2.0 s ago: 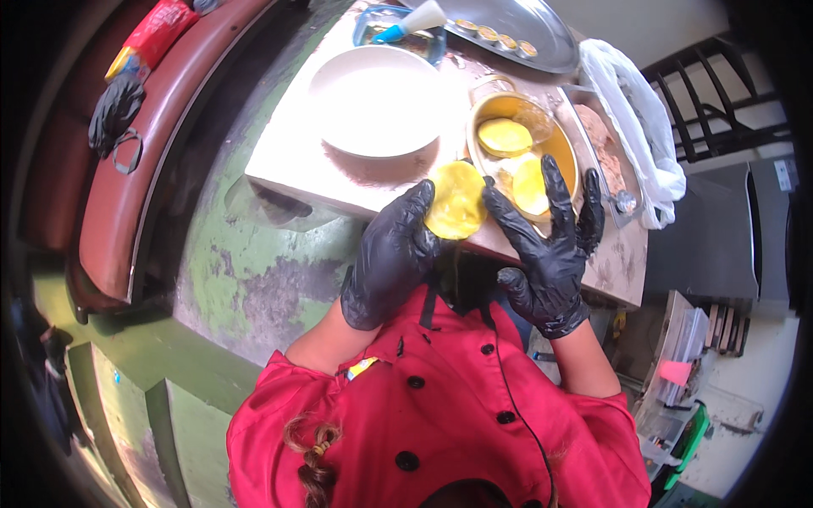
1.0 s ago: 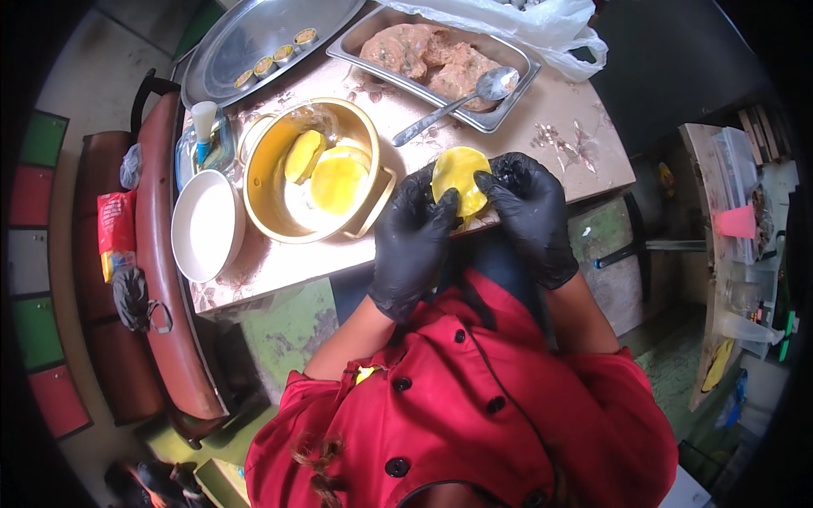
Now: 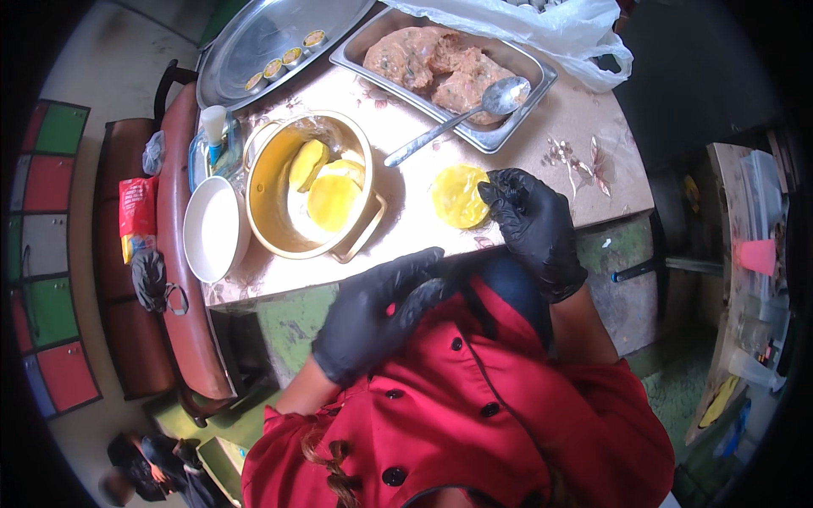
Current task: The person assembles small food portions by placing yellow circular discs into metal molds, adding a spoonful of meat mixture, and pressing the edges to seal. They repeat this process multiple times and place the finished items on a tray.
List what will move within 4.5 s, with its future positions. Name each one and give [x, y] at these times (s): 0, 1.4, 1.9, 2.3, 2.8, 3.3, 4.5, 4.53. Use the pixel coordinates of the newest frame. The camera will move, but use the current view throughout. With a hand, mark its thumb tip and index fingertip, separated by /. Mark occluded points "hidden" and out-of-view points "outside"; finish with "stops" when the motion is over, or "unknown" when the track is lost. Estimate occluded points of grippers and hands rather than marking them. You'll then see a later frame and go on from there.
metal spoon: [464, 117] hidden [409, 16] [414, 28] [407, 33] [375, 31] [419, 197] [420, 196]
white plastic bag of molds: [540, 23] [540, 23] [540, 23] outside outside [525, 31] stops
portion of pink meat filling: hidden hidden hidden hidden hidden [464, 49] [458, 208] [458, 208]
left hand: [431, 285]/[425, 241] outside outside/[404, 2] [400, 23]/[406, 17] [375, 23]/[385, 21] [261, 18]/[308, 18] [413, 182]/[408, 168] [414, 181]/[408, 167]
right hand: [488, 191]/[491, 183] [500, 144]/[499, 145] [519, 142]/[516, 140] [457, 15]/[463, 20] outside/[458, 17] [569, 35]/[547, 15] [478, 218]/[470, 195] [473, 219]/[468, 195]

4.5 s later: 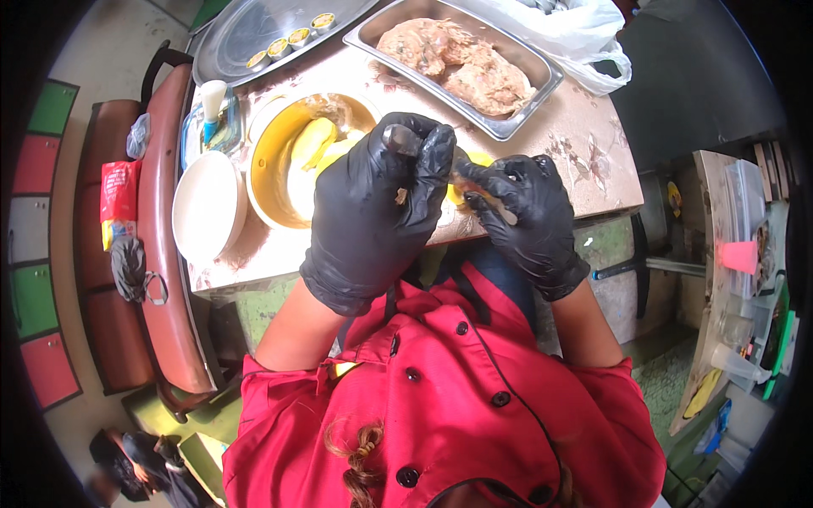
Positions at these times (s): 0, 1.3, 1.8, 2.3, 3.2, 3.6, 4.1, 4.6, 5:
metal spoon: [442, 166] [382, 19] [416, 15] [435, 14] [418, 119] [416, 117] [409, 108] [410, 110] [394, 25]
left hand: [441, 150]/[441, 134] outside outside outside [407, 104]/[407, 94] [404, 100]/[404, 92] [388, 69]/[395, 80] [390, 74]/[391, 88] [346, 5]/outside
right hand: [479, 198]/[476, 174] [497, 178]/[500, 151] [533, 104]/[534, 90] [530, 110]/[528, 99] [492, 192]/[476, 171] [495, 188]/[474, 163] [497, 187]/[482, 167] [495, 193]/[474, 167] [503, 179]/[486, 154]

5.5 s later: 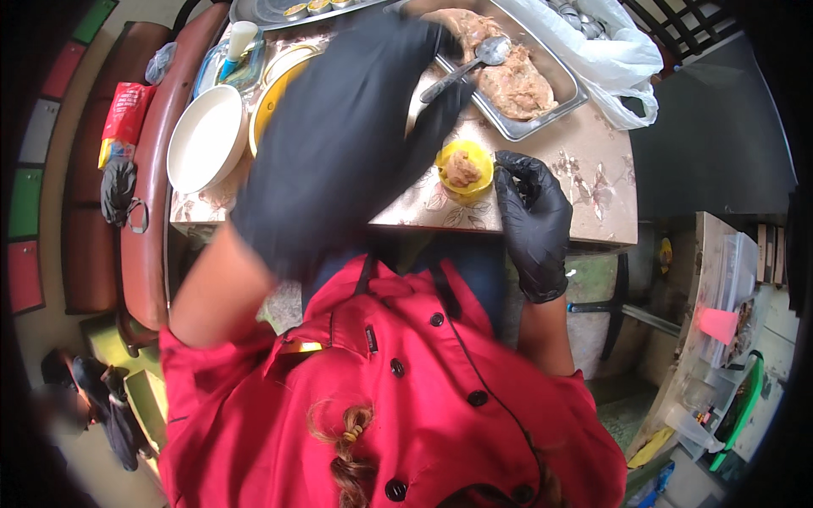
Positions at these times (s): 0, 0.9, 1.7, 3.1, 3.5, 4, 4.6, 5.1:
yellow round wrapper: [465, 168] [479, 183] [485, 172] [505, 164] [510, 166] [512, 167] [544, 164] [516, 195]
small round metal mold: hidden hidden hidden hidden [488, 184] [492, 182] [496, 180] [503, 167]
portion of pink meat filling: [462, 168] [479, 183] [482, 175] [498, 165] [498, 170] [504, 176] [531, 173] [513, 207]
left hand: [454, 115]/[445, 79] [454, 170]/[443, 171] [458, 159]/[454, 177] [470, 170]/[463, 169] [483, 167]/[480, 148] [484, 174]/[477, 163] [498, 207]/[493, 151] [477, 214]/[476, 204]
right hand: [495, 177]/[499, 161] [504, 180]/[506, 165] [471, 191]/[482, 163] [523, 159]/[517, 157] [532, 160]/[521, 158] [484, 181]/[505, 157] [541, 168]/[536, 156] [491, 220]/[502, 178]

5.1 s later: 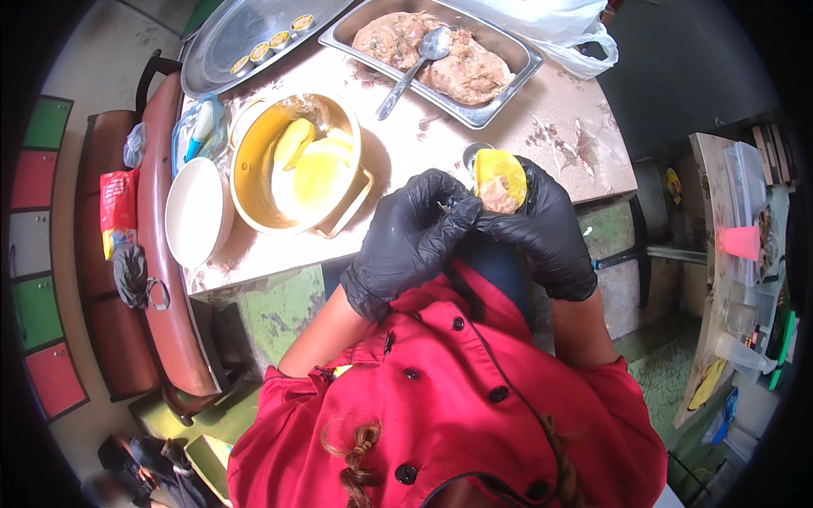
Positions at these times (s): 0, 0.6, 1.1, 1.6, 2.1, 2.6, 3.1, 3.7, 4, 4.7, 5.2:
yellow round wrapper: [499, 180] [487, 213] [489, 208] [479, 220] [484, 216] [501, 205] [472, 198] [482, 199] [464, 182] [475, 196] [485, 197]
portion of pink meat filling: [498, 194] [489, 218] [489, 216] [483, 226] [480, 217] [510, 197] [472, 196] [482, 201] [463, 181] [476, 195] [489, 196]
left hand: [466, 210]/[464, 200] [463, 228]/[461, 219] [465, 221]/[458, 221] [457, 237]/[447, 234] [463, 230]/[467, 201] [464, 228]/[463, 183] [444, 187]/[469, 170] [448, 189]/[476, 173] [439, 187]/[456, 162] [464, 219]/[458, 173] [455, 209]/[463, 180]
right hand: [480, 213]/[481, 168] [492, 214]/[483, 195] [484, 215]/[485, 199] [498, 238]/[478, 205] [489, 231]/[478, 206] [509, 210]/[486, 192] [482, 213]/[476, 156] [461, 233]/[503, 136] [467, 228]/[499, 141] [478, 234]/[492, 173] [484, 220]/[486, 174]

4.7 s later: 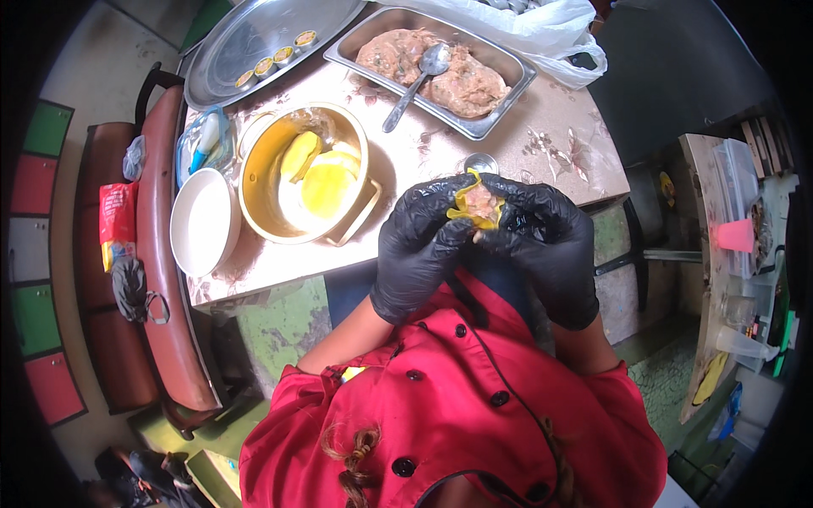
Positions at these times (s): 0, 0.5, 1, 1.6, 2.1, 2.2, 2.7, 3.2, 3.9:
yellow round wrapper: [478, 203] [487, 204] [500, 202] [495, 175] [489, 170] [486, 174] stops
small round metal mold: [480, 165] [480, 165] [480, 165] [480, 165] [482, 176] [483, 178] [484, 188] stops
portion of pink meat filling: [479, 202] [491, 202] [499, 200] [498, 175] [490, 168] [487, 173] stops
left hand: [468, 225]/[462, 182] [460, 216]/[466, 188] [462, 206]/[467, 195] [462, 200]/[465, 176] [466, 187]/[462, 168] [466, 189]/[464, 169] [461, 197]/[456, 167] [462, 189]/[460, 165] [469, 194]/[460, 160]
right hand: [482, 239]/[493, 181] [487, 225]/[486, 183] [494, 238]/[498, 169] [491, 193]/[494, 154] [490, 191]/[488, 149] [489, 192]/[485, 152] [499, 199]/[498, 156] [488, 207]/[492, 165] [494, 204]/[497, 173]

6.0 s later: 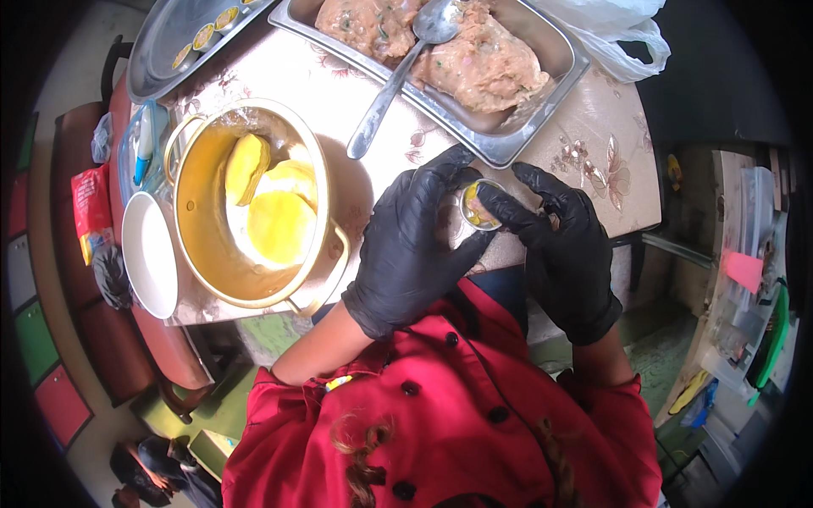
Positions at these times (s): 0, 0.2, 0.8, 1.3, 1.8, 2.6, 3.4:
yellow round wrapper: [479, 204] [481, 206] [480, 197] [481, 200] [481, 200] [476, 321] outside
small round metal mold: [481, 207] [482, 207] [480, 199] [481, 201] [481, 201] [476, 321] outside
portion of pink meat filling: [479, 203] [482, 205] [479, 197] [481, 200] [481, 200] [476, 321] hidden
left hand: [478, 230]/[467, 158] [481, 229]/[469, 161] [483, 225]/[476, 167] [485, 218]/[470, 157] [486, 206]/[469, 131] [477, 311]/[442, 275] [502, 275]/[521, 231]
right hand: [535, 227]/[493, 188] [530, 227]/[487, 186] [519, 222]/[482, 187] [532, 216]/[505, 169] [544, 216]/[514, 173] [447, 356]/[515, 317] outside

